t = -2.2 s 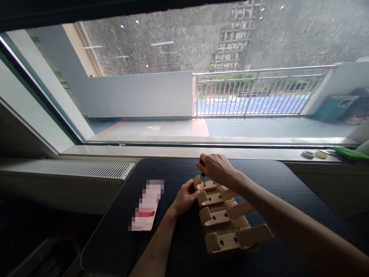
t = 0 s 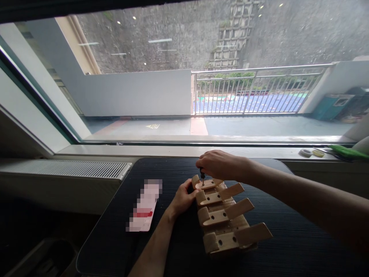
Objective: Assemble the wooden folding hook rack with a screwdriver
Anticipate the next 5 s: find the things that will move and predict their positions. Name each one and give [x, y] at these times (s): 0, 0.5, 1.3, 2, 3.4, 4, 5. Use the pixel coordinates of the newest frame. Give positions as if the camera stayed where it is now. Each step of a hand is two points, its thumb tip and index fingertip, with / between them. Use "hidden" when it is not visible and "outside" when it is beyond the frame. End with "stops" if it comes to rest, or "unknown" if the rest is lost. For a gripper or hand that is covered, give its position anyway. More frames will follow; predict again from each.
right hand: [204, 169]/[206, 172] [202, 165]/[206, 165] [194, 168]/[200, 167] [199, 167]/[203, 168] [199, 164]/[203, 166] [204, 171]/[205, 174] [203, 172]/[205, 173]

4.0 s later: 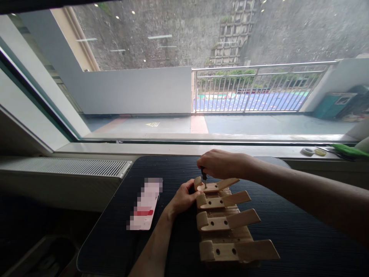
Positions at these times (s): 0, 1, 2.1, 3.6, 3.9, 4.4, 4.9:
wooden hook rack: [223, 216] [223, 217] [224, 217] [220, 184] [231, 186] [201, 161] [198, 166]
black-handled screwdriver: [204, 173] [204, 174] [208, 173] [250, 182] [253, 181] [225, 164] [210, 186]
left hand: [204, 192]/[205, 186] [204, 192]/[205, 187] [204, 193]/[205, 186] [199, 182]/[193, 174] [198, 173]/[200, 177] [195, 166]/[188, 157] [194, 180]/[188, 165]
right hand: [206, 170]/[207, 173] [205, 171]/[207, 172] [203, 169]/[211, 169] [265, 187]/[252, 181] [265, 186]/[251, 182] [234, 171]/[228, 163] [214, 190]/[210, 183]

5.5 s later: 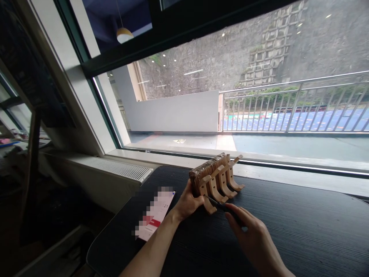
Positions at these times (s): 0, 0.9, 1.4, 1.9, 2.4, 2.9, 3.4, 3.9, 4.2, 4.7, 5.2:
black-handled screwdriver: [227, 210] [219, 208] [219, 208] [222, 212] [220, 208] [220, 209] [220, 210] [221, 209] [223, 210] [224, 211] [226, 212]
right hand: [228, 215]/[224, 206] [226, 214]/[221, 208] [230, 219]/[222, 216] [226, 219]/[221, 211] [231, 220]/[222, 208] [227, 215]/[224, 218] [233, 223]/[224, 214] [229, 218]/[225, 217] [234, 221]/[226, 212] [228, 216]/[227, 218] [233, 221]/[226, 209]

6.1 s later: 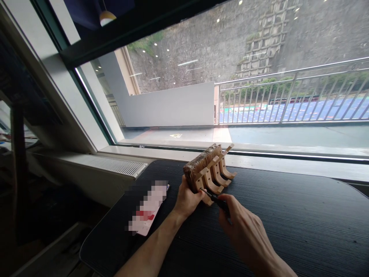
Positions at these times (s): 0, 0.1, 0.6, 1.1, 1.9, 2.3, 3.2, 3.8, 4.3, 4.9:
wooden hook rack: [208, 172] [208, 171] [207, 172] [207, 171] [208, 171] [207, 171] [210, 171] [215, 175] [206, 173] [200, 170]
black-handled screwdriver: [217, 201] [217, 199] [216, 198] [216, 197] [217, 198] [217, 201] [218, 195] [219, 204] [229, 193] [217, 171]
left hand: [203, 190]/[194, 177] [202, 189]/[194, 177] [201, 189]/[196, 179] [201, 190]/[196, 179] [202, 189]/[194, 179] [202, 189]/[195, 178] [204, 186]/[197, 176] [201, 182]/[199, 177] [193, 176]/[192, 173] [188, 176]/[189, 173]
right hand: [223, 208]/[220, 200] [225, 207]/[219, 202] [221, 202]/[220, 203] [226, 205]/[221, 202] [226, 207]/[221, 202] [224, 208]/[221, 205] [225, 207]/[219, 194] [221, 210]/[221, 207] [230, 191]/[223, 191] [216, 168]/[217, 168]

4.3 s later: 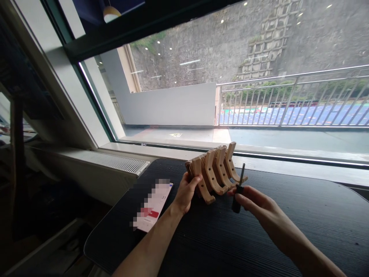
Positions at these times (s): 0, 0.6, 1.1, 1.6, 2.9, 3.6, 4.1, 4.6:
wooden hook rack: [213, 172] [207, 169] [208, 169] [210, 172] [214, 172] [220, 174] stops
black-handled screwdriver: [239, 192] [224, 171] [223, 173] [215, 182] [214, 184] [221, 198] [224, 201] [224, 200]
left hand: [201, 176]/[199, 172] [195, 175]/[196, 172] [195, 175]/[196, 172] [194, 177]/[195, 173] [197, 174]/[196, 169] [196, 176]/[196, 169] [206, 189]/[201, 175] [207, 188]/[203, 177]
right hand: [241, 191]/[232, 191] [224, 168]/[224, 168] [232, 167]/[229, 171] [227, 169]/[226, 176] [225, 170]/[224, 176] [223, 201]/[229, 211] [223, 205]/[221, 206] [227, 207]/[222, 197]

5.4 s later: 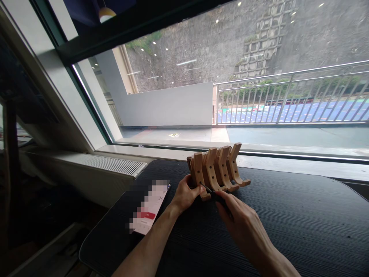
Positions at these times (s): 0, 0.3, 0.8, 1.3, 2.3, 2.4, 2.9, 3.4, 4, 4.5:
wooden hook rack: [216, 171] [214, 169] [206, 165] [206, 166] [207, 167] [207, 167] [206, 167] [208, 168] stops
black-handled screwdriver: [217, 197] [212, 193] [199, 185] [207, 185] [207, 185] [206, 186] [204, 189] [205, 191] [214, 193] [212, 194]
left hand: [204, 186]/[201, 178] [203, 185]/[199, 177] [195, 181]/[191, 174] [197, 182]/[193, 174] [198, 183]/[194, 175] [197, 183]/[194, 175] [197, 183]/[194, 175] [198, 186]/[194, 179] stops
right hand: [220, 203]/[215, 192] [219, 199]/[214, 191] [205, 188]/[198, 185] [210, 188]/[204, 183] [211, 188]/[204, 184] [210, 190]/[203, 186] [207, 192]/[204, 189] [216, 198]/[208, 195] [217, 197]/[216, 193] [213, 197]/[212, 197]

